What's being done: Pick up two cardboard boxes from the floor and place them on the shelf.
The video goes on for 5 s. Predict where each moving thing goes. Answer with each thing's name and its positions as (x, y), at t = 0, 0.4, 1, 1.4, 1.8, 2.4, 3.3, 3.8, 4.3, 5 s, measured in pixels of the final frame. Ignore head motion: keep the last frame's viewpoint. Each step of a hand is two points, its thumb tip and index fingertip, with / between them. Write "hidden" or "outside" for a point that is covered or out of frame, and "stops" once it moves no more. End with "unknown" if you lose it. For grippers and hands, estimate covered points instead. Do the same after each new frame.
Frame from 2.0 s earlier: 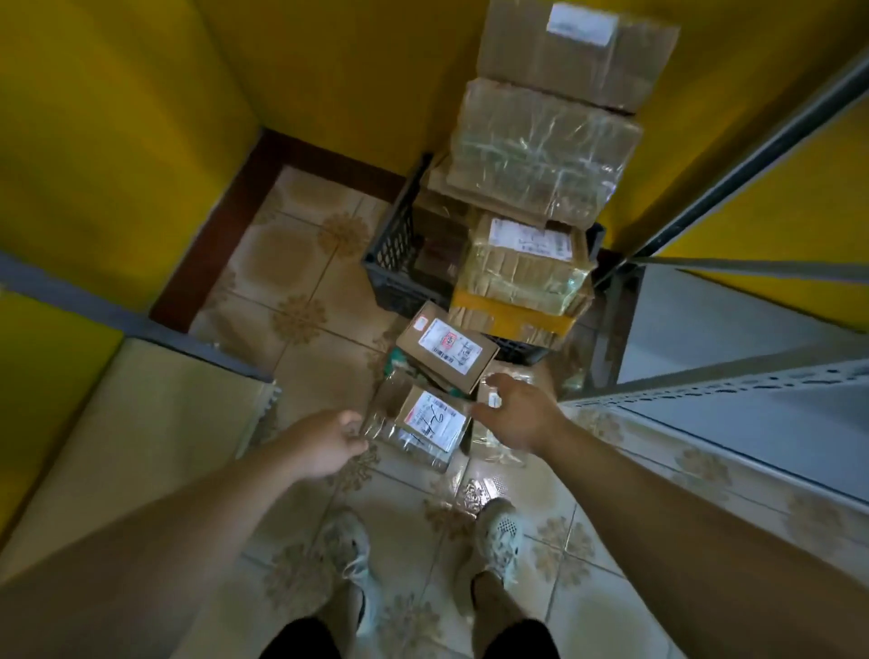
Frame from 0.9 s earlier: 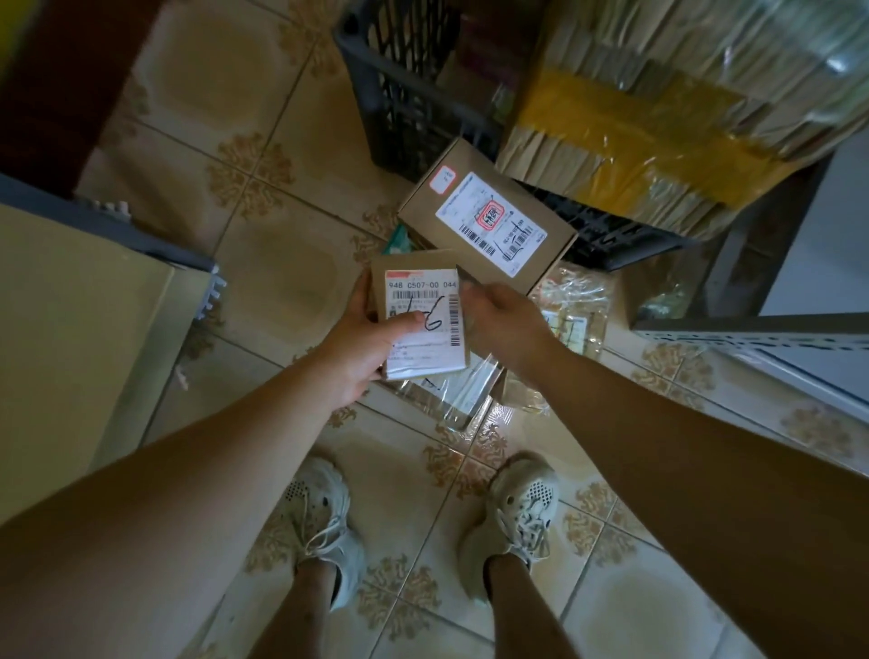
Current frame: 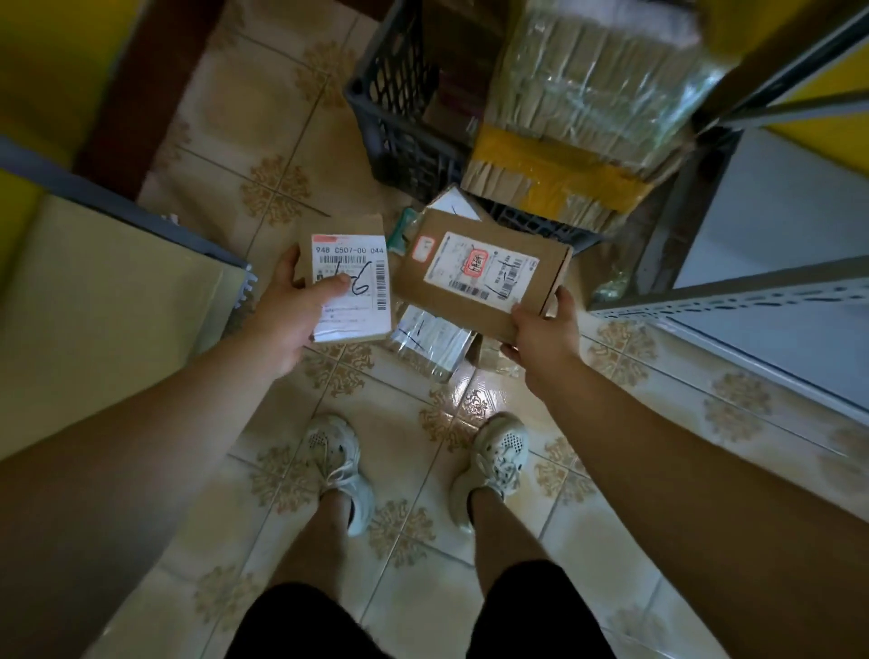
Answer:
small cardboard box marked 1-6: (346, 279) (234, 333) hidden hidden hidden hidden hidden outside outside (839, 307)
flat cardboard box with red-bordered stickers: (481, 273) (581, 217) hidden hidden hidden hidden hidden outside outside (864, 325)
left hand: (347, 280)/(315, 247) (226, 342)/(172, 251) unknown
right hand: (515, 307)/(552, 281) (654, 356)/(702, 284) unknown

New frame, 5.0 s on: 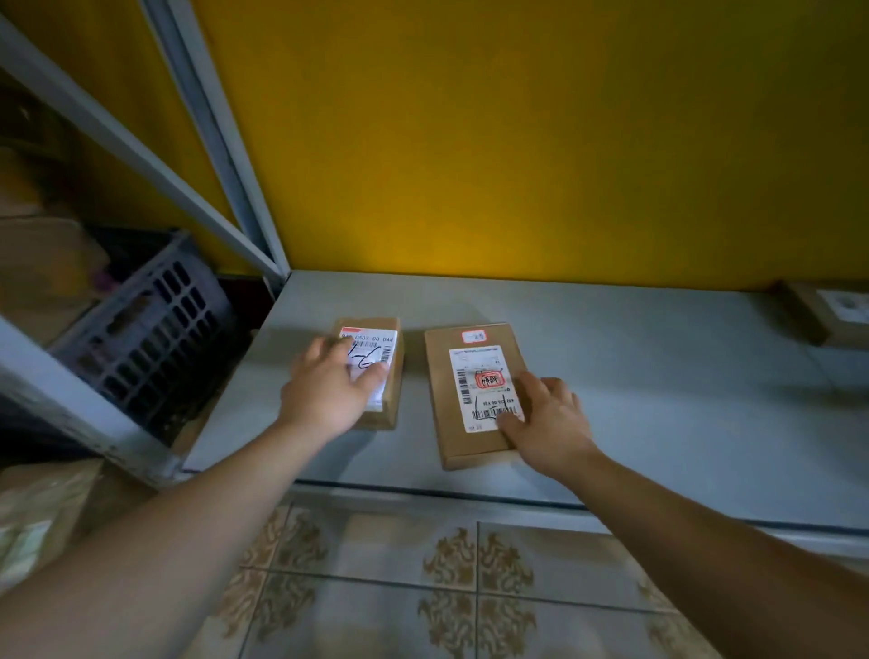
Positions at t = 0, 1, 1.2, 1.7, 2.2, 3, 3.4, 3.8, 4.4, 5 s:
small cardboard box marked 1-6: (364, 368) (339, 276) (341, 265) stops
flat cardboard box with red-bordered stickers: (481, 391) (458, 361) (457, 359) (456, 358) (533, 372) outside outside outside outside outside
left hand: (379, 361)/(348, 338) (346, 287)/(339, 256) (349, 277)/(341, 248) (368, 370)/(350, 335) (451, 402)/(438, 369) outside/(857, 456) outside outside outside outside
right hand: (499, 410)/(515, 370) (429, 388)/(456, 340) (429, 388)/(457, 339) (428, 385)/(454, 341) (510, 401)/(577, 369) outside outside outside outside outside

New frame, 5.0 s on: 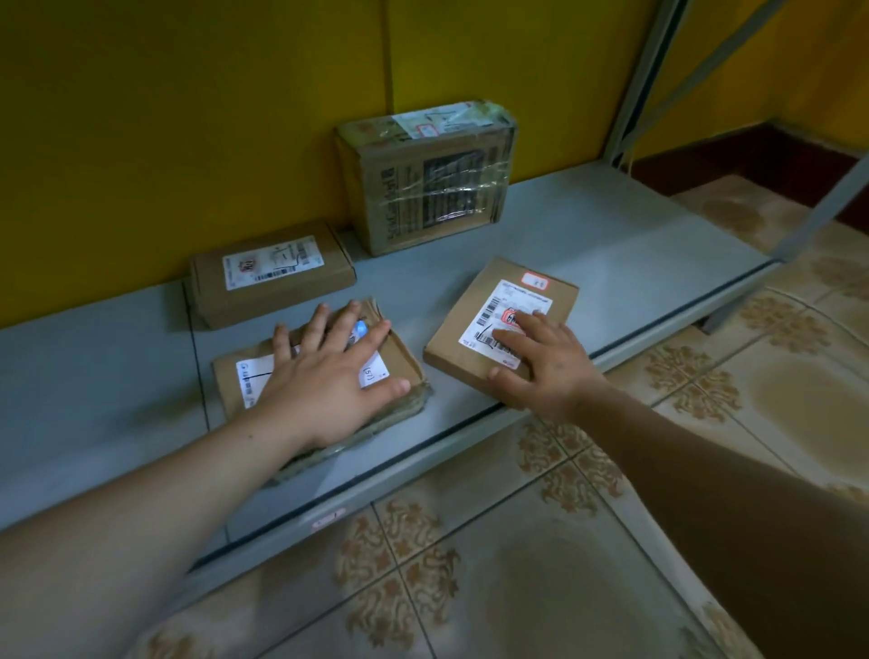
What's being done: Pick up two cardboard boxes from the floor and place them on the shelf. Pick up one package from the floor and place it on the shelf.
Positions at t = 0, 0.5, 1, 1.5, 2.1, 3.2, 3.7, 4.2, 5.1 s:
flat cardboard box with red-bordered stickers: (501, 326) (491, 316) (494, 312) (488, 315) stops
right hand: (491, 366)/(494, 323) (455, 347)/(478, 309) (451, 337)/(479, 305) (488, 336)/(519, 307) unknown

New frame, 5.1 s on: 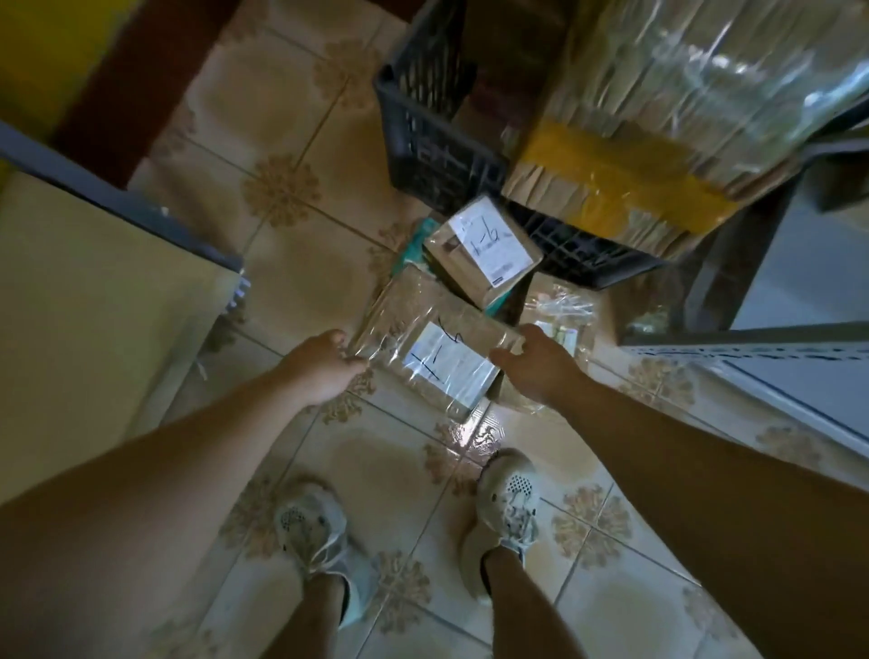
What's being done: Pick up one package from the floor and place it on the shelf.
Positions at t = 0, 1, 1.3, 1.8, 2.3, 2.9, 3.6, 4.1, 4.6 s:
large tape-wrapped package marked 1-6: (433, 344) (427, 292) (433, 43) hidden hidden hidden hidden hidden hidden
left hand: (369, 356)/(348, 333) (280, 287)/(264, 227) unknown
right hand: (487, 346)/(514, 330) (560, 281)/(617, 248) unknown

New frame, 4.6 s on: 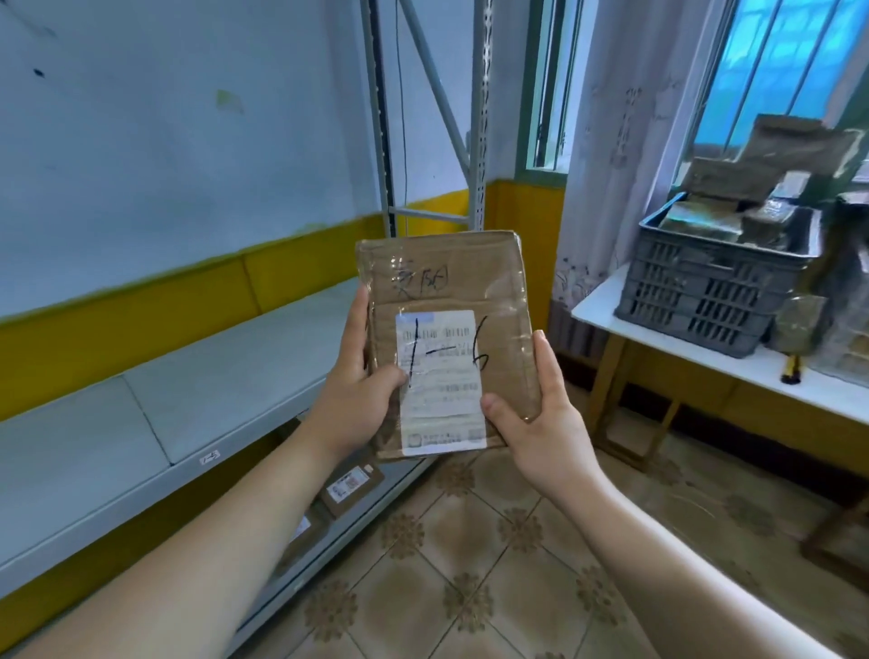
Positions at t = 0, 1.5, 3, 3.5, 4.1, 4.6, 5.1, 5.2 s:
large tape-wrapped package marked 1-6: (447, 344) (141, 579) outside outside outside outside outside outside
left hand: (399, 369)/(369, 283) (102, 635)/outside outside outside outside outside outside outside
right hand: (476, 393)/(546, 325) (201, 548)/(198, 461) outside outside outside outside outside outside

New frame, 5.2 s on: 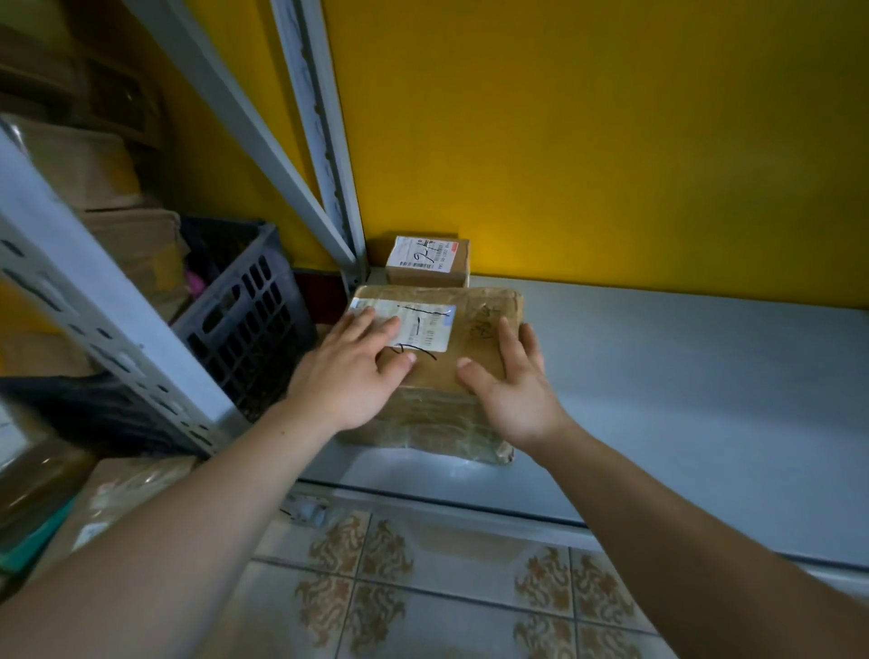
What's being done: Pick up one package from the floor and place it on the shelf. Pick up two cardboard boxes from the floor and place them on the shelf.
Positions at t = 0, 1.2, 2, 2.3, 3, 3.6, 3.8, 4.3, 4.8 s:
large tape-wrapped package marked 1-6: (428, 364) (407, 357) (401, 389) stops
left hand: (408, 345)/(394, 308) (442, 357)/(421, 310) (439, 418)/(400, 320) unknown
right hand: (458, 360)/(502, 312) (529, 466)/(557, 410) (694, 466)/(700, 397) unknown

